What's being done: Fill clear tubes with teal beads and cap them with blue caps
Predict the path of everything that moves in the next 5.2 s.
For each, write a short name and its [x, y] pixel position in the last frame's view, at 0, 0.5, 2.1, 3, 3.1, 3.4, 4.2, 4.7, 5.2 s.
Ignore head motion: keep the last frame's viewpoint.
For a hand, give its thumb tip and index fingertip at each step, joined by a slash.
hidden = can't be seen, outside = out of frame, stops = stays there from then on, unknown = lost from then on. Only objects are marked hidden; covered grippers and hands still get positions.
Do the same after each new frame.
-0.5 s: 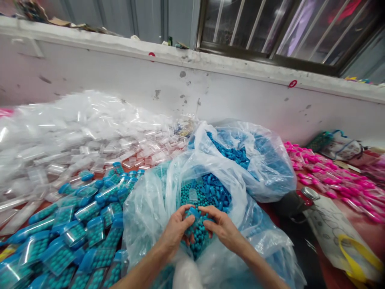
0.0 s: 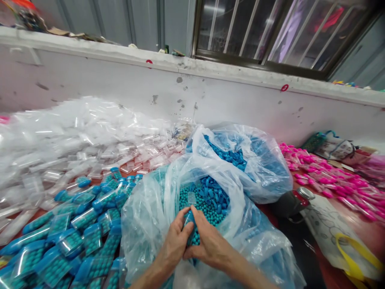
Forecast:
clear plastic tube: [191, 198] [191, 198] hidden [196, 221] [196, 221] [199, 222] [200, 228] [202, 233] [200, 232]
blue cap: hidden hidden hidden [200, 206] [200, 207] [201, 209] [206, 219] [207, 225] [205, 223]
left hand: [195, 219]/[192, 207] [191, 220]/[191, 217] unknown
right hand: [187, 250]/[190, 208] [181, 250]/[187, 211] [207, 200]/[208, 195] [208, 211]/[201, 203] [207, 215]/[199, 204] [207, 211]/[201, 213] [210, 226]/[213, 235] [211, 232]/[216, 242] [209, 229]/[214, 237]

